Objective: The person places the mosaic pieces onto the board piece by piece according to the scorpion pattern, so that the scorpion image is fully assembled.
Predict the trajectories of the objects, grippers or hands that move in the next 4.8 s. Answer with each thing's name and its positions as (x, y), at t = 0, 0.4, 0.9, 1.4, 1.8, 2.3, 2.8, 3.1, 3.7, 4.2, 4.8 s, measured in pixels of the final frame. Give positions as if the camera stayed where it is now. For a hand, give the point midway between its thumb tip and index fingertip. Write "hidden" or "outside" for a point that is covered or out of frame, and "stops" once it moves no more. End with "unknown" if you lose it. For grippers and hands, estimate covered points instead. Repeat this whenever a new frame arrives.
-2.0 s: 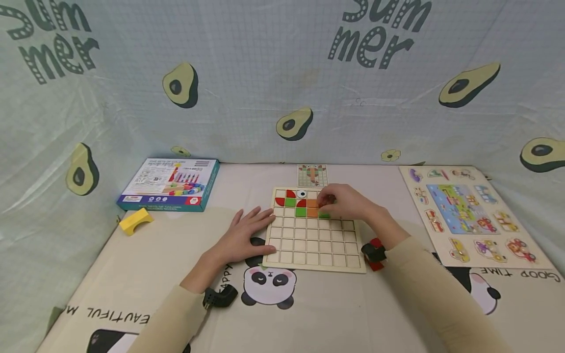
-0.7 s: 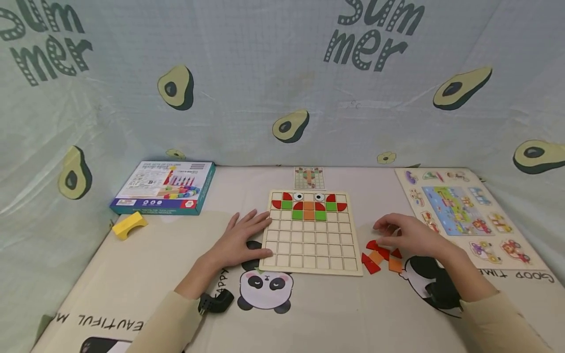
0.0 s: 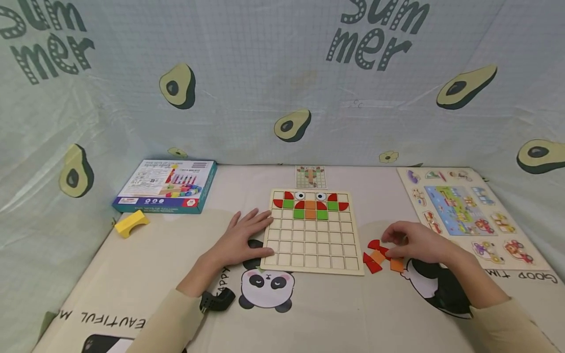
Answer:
red quarter-circle mosaic piece: (383, 250) (383, 250) (383, 250) (383, 250) (385, 250) (385, 244) (360, 232) (340, 227) (304, 224) (299, 223) (298, 223)
right hand: (379, 248) (384, 251) (390, 253) (381, 252) (379, 253) (380, 245) (357, 232) (336, 225) (301, 223) (293, 221) (297, 225)

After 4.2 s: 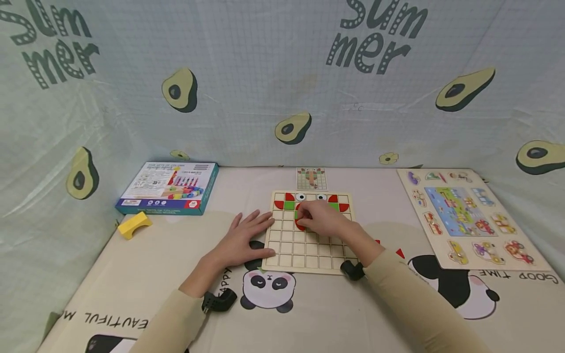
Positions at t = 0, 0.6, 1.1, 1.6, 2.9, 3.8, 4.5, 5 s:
right hand: (294, 223) (298, 226) (298, 227) (299, 227) (370, 241) (383, 253) (372, 258) (369, 251)

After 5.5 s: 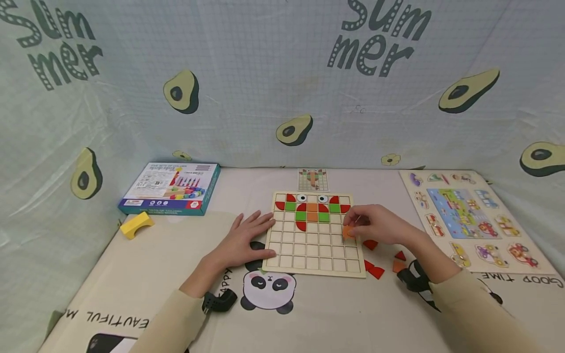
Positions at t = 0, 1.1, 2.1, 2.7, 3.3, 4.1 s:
orange square mosaic piece: (348, 232) (311, 228) stops
red quarter-circle mosaic piece: (370, 244) (370, 244) (370, 244) (370, 244) (371, 243) (354, 233)
right hand: (343, 231) (307, 224) (336, 223) (355, 234) (363, 245) (349, 231)

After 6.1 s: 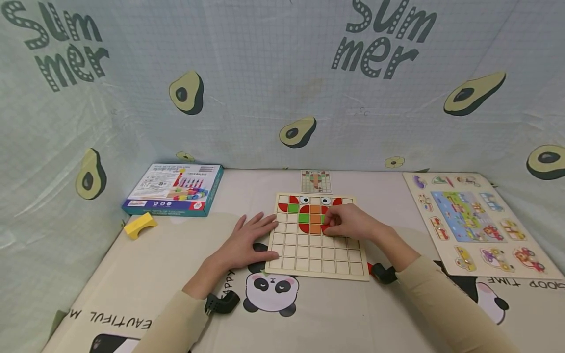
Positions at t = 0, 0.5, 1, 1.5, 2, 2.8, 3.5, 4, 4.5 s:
orange square mosaic piece: (404, 269) (404, 269) (404, 269) (404, 269) (404, 269) (404, 271) (396, 268) (379, 251) (341, 240)
right hand: (321, 230) (323, 230) (324, 229) (350, 231) (381, 253) (397, 273) (390, 266) (374, 249) (337, 238)

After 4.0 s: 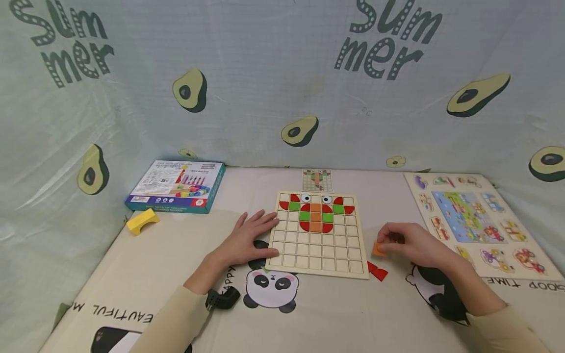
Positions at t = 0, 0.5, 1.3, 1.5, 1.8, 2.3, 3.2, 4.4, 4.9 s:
orange square mosaic piece: (379, 250) (340, 239) (318, 235) stops
right hand: (374, 248) (337, 237) (315, 231) (314, 232) (313, 233) (312, 237) (311, 239) (351, 247) (361, 261)

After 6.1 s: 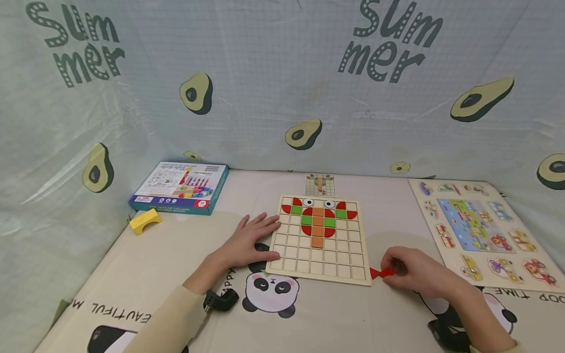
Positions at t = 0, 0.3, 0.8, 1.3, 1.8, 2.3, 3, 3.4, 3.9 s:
red square mosaic piece: (388, 273) (389, 269) (383, 263) (376, 269) (376, 265) (376, 264) (374, 262) (365, 258) (335, 256)
right hand: (378, 276) (378, 271) (377, 264) (378, 265) (372, 263) (369, 262) (371, 259) (359, 255) (331, 253)

